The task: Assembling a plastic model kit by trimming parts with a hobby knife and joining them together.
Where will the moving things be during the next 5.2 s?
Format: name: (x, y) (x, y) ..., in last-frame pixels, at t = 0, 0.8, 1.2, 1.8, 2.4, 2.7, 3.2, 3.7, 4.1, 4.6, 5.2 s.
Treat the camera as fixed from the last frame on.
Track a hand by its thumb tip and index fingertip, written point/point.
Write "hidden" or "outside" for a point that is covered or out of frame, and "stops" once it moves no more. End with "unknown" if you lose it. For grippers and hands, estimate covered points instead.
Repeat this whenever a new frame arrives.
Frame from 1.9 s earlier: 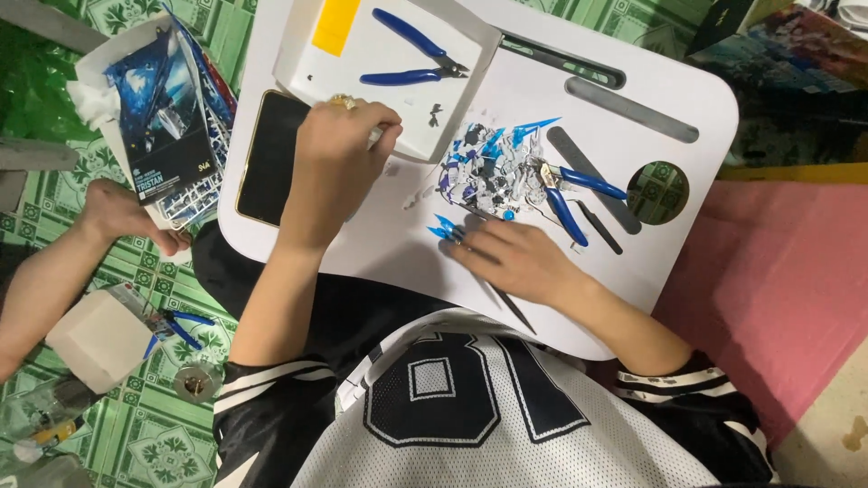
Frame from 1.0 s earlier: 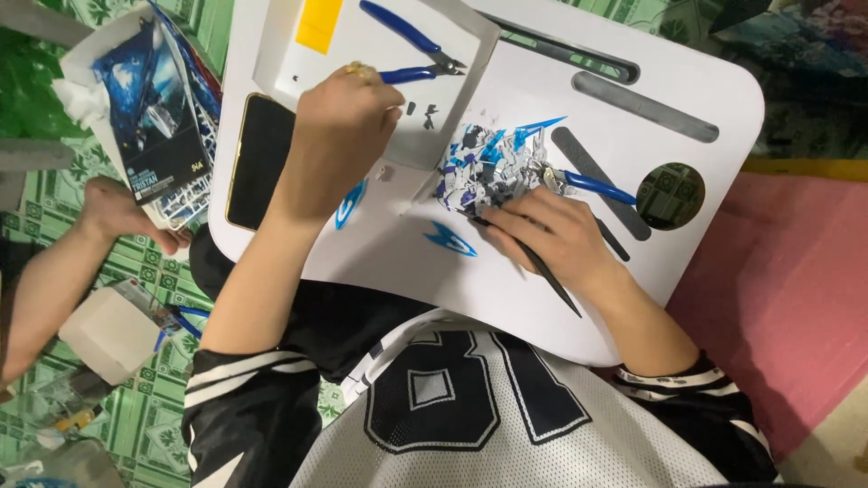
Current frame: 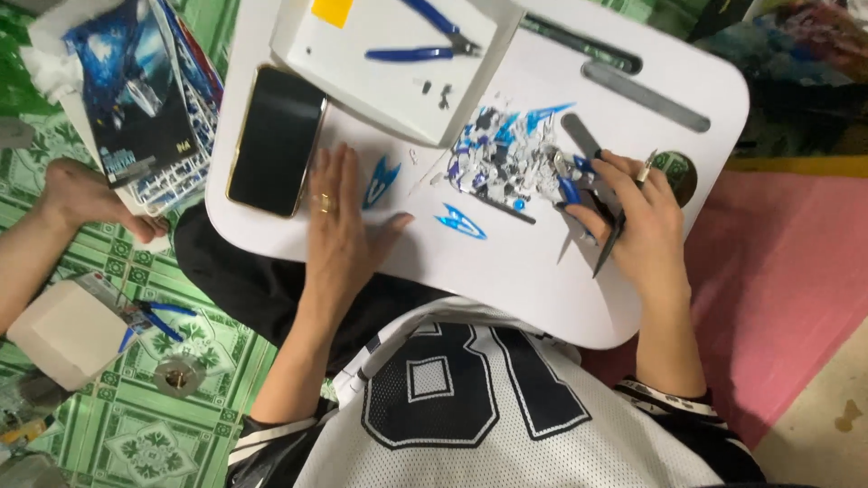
black hobby knife: (618, 222) (677, 192) (623, 255) (604, 263) (609, 263) (594, 284) stops
blue-handled nippers with shiny jaws: (576, 186) (646, 149) stops
clear blue forked part: (381, 182) (402, 183) (502, 220) (462, 207) hidden hidden hidden hidden hidden hidden hidden
bunch of small plastic model parts: (505, 157) (505, 157) (505, 157) (505, 157) (505, 157) (512, 153) (516, 157) (496, 167) (490, 164) (482, 161) (450, 96)
left hand: (415, 217)/(354, 152) (383, 199)/(382, 197) (481, 247)/(475, 210) (450, 229)/(447, 211) (506, 260)/(494, 173) (525, 246)/(530, 160) (517, 208)/(504, 174) (505, 219)/(506, 147) (491, 197)/(492, 148) (486, 172)/(472, 158) (480, 85)/(455, 69)
right hand: (572, 204)/(597, 166) (649, 174)/(669, 139) (612, 217)/(615, 203) (594, 230)/(594, 224) (641, 254)/(627, 240) (600, 264)/(596, 256) (574, 192)/(579, 192) (507, 172)/(508, 148) (510, 170)/(501, 144) (513, 175)/(508, 147) (544, 151)/(544, 130)

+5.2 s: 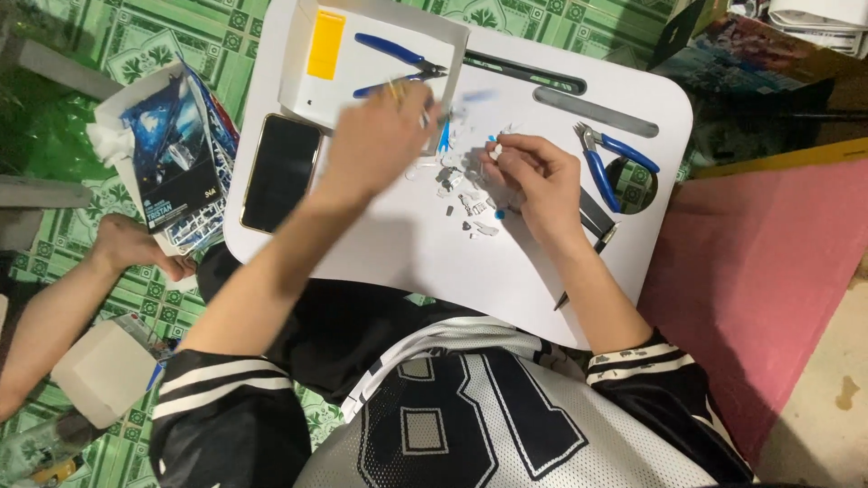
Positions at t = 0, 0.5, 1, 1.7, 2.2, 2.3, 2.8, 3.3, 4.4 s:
bunch of small plastic model parts: (414, 119) (375, 68) (382, 93) stops
left hand: (438, 109)/(419, 100) (383, 49)/(362, 44) unknown
right hand: (500, 157)/(498, 141) (423, 87)/(396, 77) (514, 173)/(515, 146) (515, 185)/(501, 167) (538, 221)/(530, 212) (538, 217)/(529, 210) (516, 198)/(509, 188) (503, 197)/(497, 186) unknown

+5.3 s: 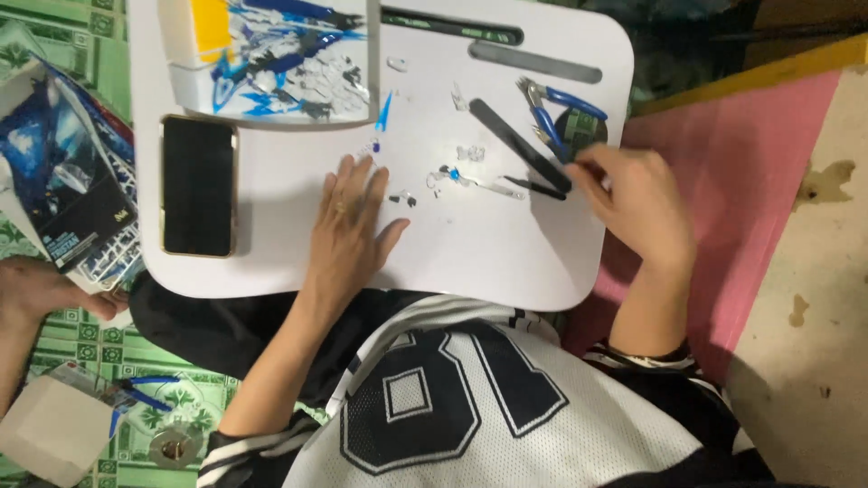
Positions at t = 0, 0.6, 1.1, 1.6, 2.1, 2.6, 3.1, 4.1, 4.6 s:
black hobby knife: (501, 150) (466, 75) (475, 83) stops
clear blue spike part: (384, 113) (384, 113) (384, 113) (384, 113) (384, 113) (384, 113) (384, 113) (386, 157) (425, 174)
left hand: (409, 221)/(387, 176) (375, 207)/(376, 189) (393, 194)/(394, 169) (364, 197)/(382, 197) (315, 96)/(319, 86) (350, 178)/(348, 163) (351, 177)/(365, 164) (326, 129)/(324, 115) (359, 179)/(360, 174)
right hand: (574, 174)/(574, 173) (474, 83)/(478, 74) (423, 108)/(418, 100) (403, 96)/(408, 91) (405, 104)/(395, 95) (407, 94)/(392, 89) (377, 91)/(367, 97) (410, 164)/(400, 151) (435, 178)/(424, 169)

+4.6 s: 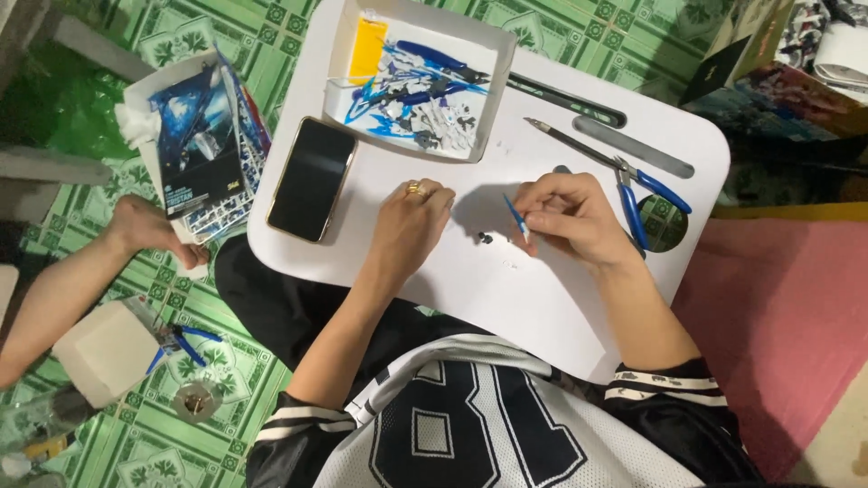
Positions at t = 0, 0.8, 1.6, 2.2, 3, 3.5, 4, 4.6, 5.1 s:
left hand: (446, 208)/(448, 203) (472, 243)/(466, 199) (541, 249)/(527, 211) (521, 201)/(507, 203) (470, 99)/(451, 99) (469, 232)/(477, 221) (445, 169)/(461, 165) (459, 218)/(465, 197) (443, 153)/(451, 142)
right hand: (524, 224)/(517, 213) (559, 223)/(555, 194) (565, 252)/(567, 244) (542, 233)/(550, 218) (523, 229)/(523, 217) (531, 227)/(525, 210) (505, 228)/(505, 213) (509, 220)/(507, 204) (517, 213)/(513, 196)

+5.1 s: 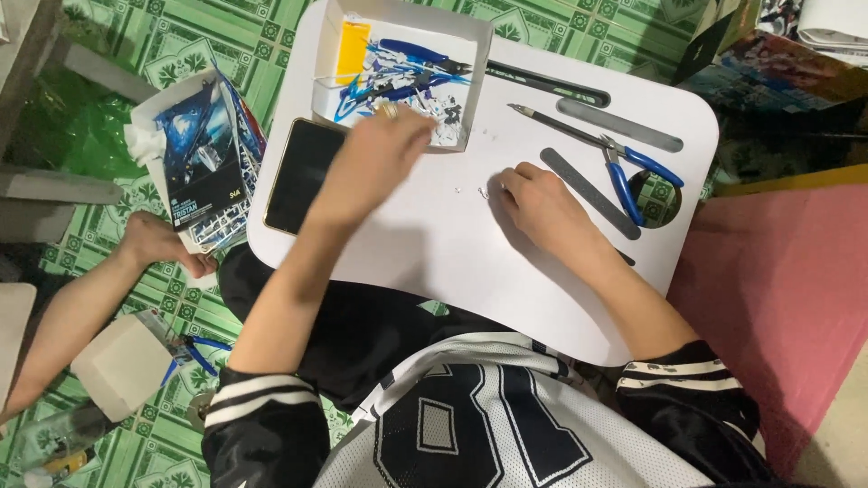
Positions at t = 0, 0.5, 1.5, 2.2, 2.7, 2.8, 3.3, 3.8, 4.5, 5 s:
dark blue-handled nippers: (426, 66) (426, 66) (426, 66) (442, 135) stops
white cardboard box tray: (401, 75) (401, 75) (419, 87) (432, 152) (422, 148) stops
bunch of small plastic model parts: (410, 95) (410, 95) (410, 95) (434, 167) (430, 172) (430, 172) (430, 172) (430, 172) (430, 172) (413, 164)
small white and blue model assembly: hidden hidden hidden hidden (398, 187) (392, 189) (386, 231) (416, 229) (389, 239) (386, 236)
left hand: (426, 140)/(434, 129) (449, 200)/(457, 197) (429, 167)/(436, 160) (420, 203)/(435, 198) (407, 196)/(410, 176) (392, 201)/(396, 177) (367, 224)/(397, 208) (433, 240)/(414, 211) (401, 250)/(384, 231) (397, 241)/(382, 224)
right hand: (507, 198)/(503, 182) (503, 200)/(497, 187) (486, 205)/(476, 196) (459, 174)/(453, 167) (462, 199)/(460, 196) (460, 196)/(458, 191) (460, 163)/(457, 157) (432, 224)/(420, 213) (450, 178)/(448, 174) (432, 183)/(422, 174)

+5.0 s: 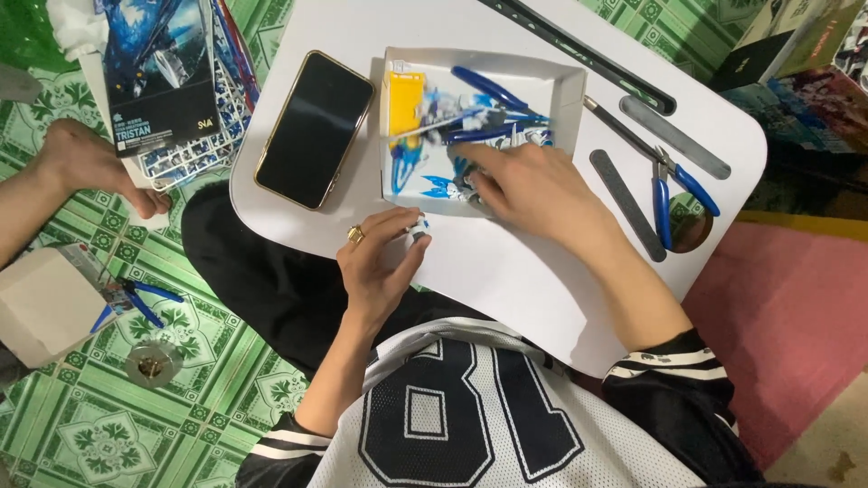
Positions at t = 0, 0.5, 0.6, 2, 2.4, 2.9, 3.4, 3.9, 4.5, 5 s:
dark blue-handled nippers: (502, 111) (489, 122) stops
small white and blue model assembly: (418, 229) (418, 223) (418, 222) (454, 278) (501, 305) (515, 316) (508, 309) (509, 324) (506, 305) (508, 307)
small white part with blue dot: hidden hidden hidden hidden hidden (558, 319) (555, 303) (551, 303) stops
left hand: (428, 235)/(416, 215) (427, 233)/(417, 213) (427, 233)/(417, 213) (443, 280)/(464, 254) (492, 314)/(508, 287) (501, 321)/(524, 289) (505, 318)/(519, 279) (498, 319)/(524, 283) (502, 300)/(525, 271) (505, 303)/(524, 274)
right hand: (481, 174)/(466, 158) (500, 155)/(490, 146) (507, 142)/(495, 131) (500, 250)/(494, 239) (532, 292)/(519, 291) (534, 311)/(534, 319) (529, 298)/(533, 306) (554, 307)/(535, 304) (524, 305)/(526, 296) (523, 301)/(525, 300)

